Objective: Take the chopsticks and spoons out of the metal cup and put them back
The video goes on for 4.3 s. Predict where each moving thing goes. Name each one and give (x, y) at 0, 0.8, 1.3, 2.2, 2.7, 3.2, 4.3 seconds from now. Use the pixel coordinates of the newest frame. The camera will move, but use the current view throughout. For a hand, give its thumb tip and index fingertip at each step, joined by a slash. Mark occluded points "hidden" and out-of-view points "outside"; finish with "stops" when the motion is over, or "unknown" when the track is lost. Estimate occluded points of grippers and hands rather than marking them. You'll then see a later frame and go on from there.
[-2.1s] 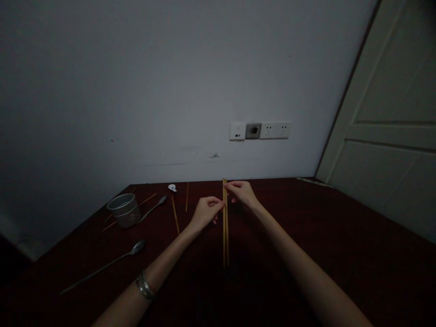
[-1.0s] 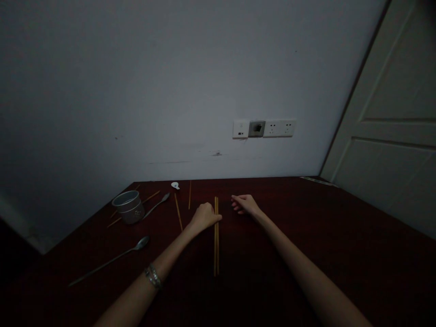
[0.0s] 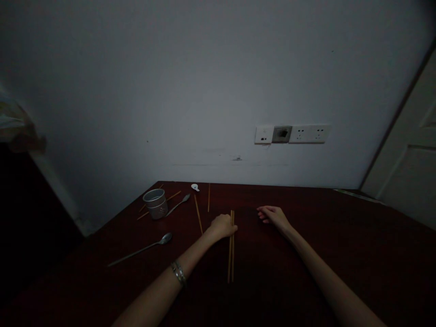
wooden chopstick: (199, 216) (199, 216) (199, 216) (199, 216) (207, 206) (233, 211) (234, 215)
wooden chopstick: (208, 198) (208, 198) (208, 198) (209, 199) (225, 195) (236, 208) (235, 214)
left hand: (237, 228)/(230, 226) (221, 208)/(218, 213) (198, 203)/(196, 207) (198, 205)/(196, 207) (208, 193)/(205, 200) (231, 191)/(229, 201) (233, 198)/(231, 202)
right hand: (260, 209)/(258, 211) (258, 209)/(256, 211) (220, 194)/(221, 195) (208, 193)/(210, 193) (222, 186)/(224, 194) (231, 195)/(232, 204) (232, 205)/(229, 210)

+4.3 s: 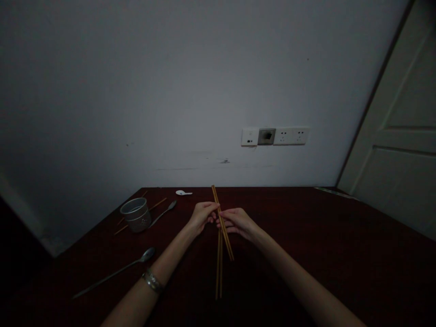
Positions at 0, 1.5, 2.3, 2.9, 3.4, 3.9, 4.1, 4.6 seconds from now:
wooden chopstick: (222, 223) (232, 245) (229, 256) stops
wooden chopstick: (223, 222) (234, 245) (231, 256) stops
left hand: (221, 204)/(219, 208) (217, 207)/(218, 213) (207, 210)/(209, 213) (207, 212)/(209, 215) (207, 214)/(209, 216) (207, 209)/(210, 211) (202, 192)/(207, 195) (126, 157)/(133, 160)
right hand: (219, 213)/(217, 218) (230, 213)/(233, 217) (227, 226)/(229, 229) (222, 229)/(230, 230) (220, 230)/(228, 230) (236, 212)/(238, 221) (236, 210)/(237, 219) (188, 188)/(187, 189)

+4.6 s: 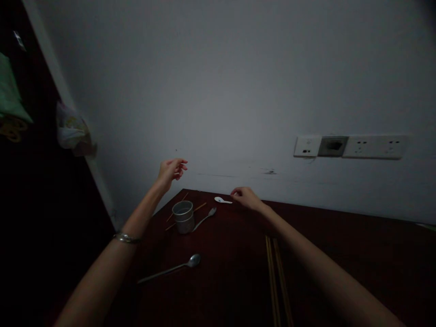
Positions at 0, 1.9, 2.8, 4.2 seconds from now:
wooden chopstick: (177, 207) (172, 194) (244, 165) (303, 232)
wooden chopstick: (187, 216) (190, 203) (268, 188) (313, 236)
left hand: (184, 162)/(187, 164) (175, 192)/(173, 195) (244, 162)/(243, 166) (305, 225)/(300, 219)
right hand: (232, 197)/(231, 198) (204, 198)/(202, 198) (293, 174)/(280, 174) (342, 191)/(335, 188)

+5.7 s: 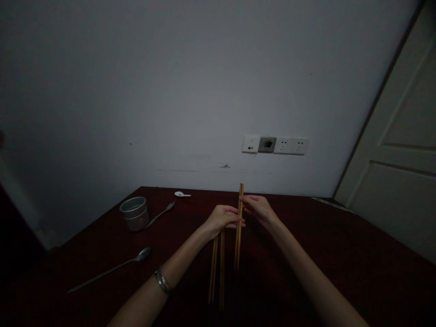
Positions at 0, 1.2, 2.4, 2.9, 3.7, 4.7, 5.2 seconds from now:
wooden chopstick: (238, 226) (231, 263) stops
wooden chopstick: (240, 226) (233, 265) stops
left hand: (244, 219)/(242, 216) (207, 213)/(207, 214) (207, 215)/(208, 217) (205, 215)/(207, 216) (209, 196)/(214, 197) unknown
right hand: (239, 199)/(240, 200) (228, 233)/(231, 234) (227, 236)/(232, 236) (231, 230)/(233, 231) (242, 225)/(239, 225) stops

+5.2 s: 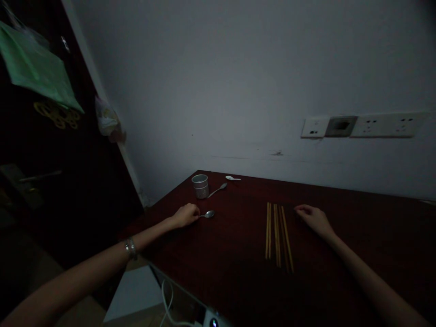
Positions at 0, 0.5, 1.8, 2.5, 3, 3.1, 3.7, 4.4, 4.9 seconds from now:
long metal spoon: (189, 218) (201, 209) (287, 220) (295, 229) (292, 230) stops
left hand: (198, 217)/(200, 218) (211, 207)/(213, 209) (287, 219)/(291, 219) (254, 188)/(253, 195) stops
right hand: (298, 211)/(295, 211) (296, 205)/(294, 206) (280, 199)/(282, 202) (291, 211)/(294, 212) (288, 213)/(292, 215) (288, 213)/(291, 215) (284, 215)/(290, 216) stops

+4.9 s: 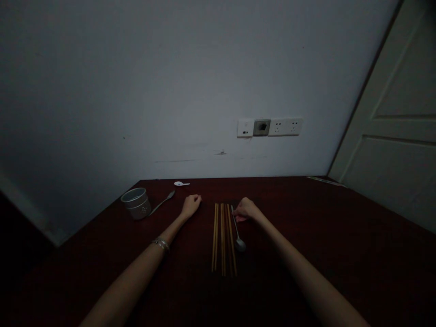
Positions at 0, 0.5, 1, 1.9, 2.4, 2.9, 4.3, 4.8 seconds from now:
short metal spoon: (163, 202) (163, 202) hidden hidden (163, 202) (167, 200) (230, 174) (243, 186)
left hand: (200, 196)/(202, 202) (200, 197)/(202, 202) (179, 193)/(180, 191) unknown
right hand: (232, 215)/(234, 215) (245, 199)/(246, 206) (244, 200)/(245, 207) (244, 201)/(245, 209) (244, 201)/(245, 209) (244, 201)/(245, 209) (233, 188)/(231, 187) (247, 188)/(244, 192)

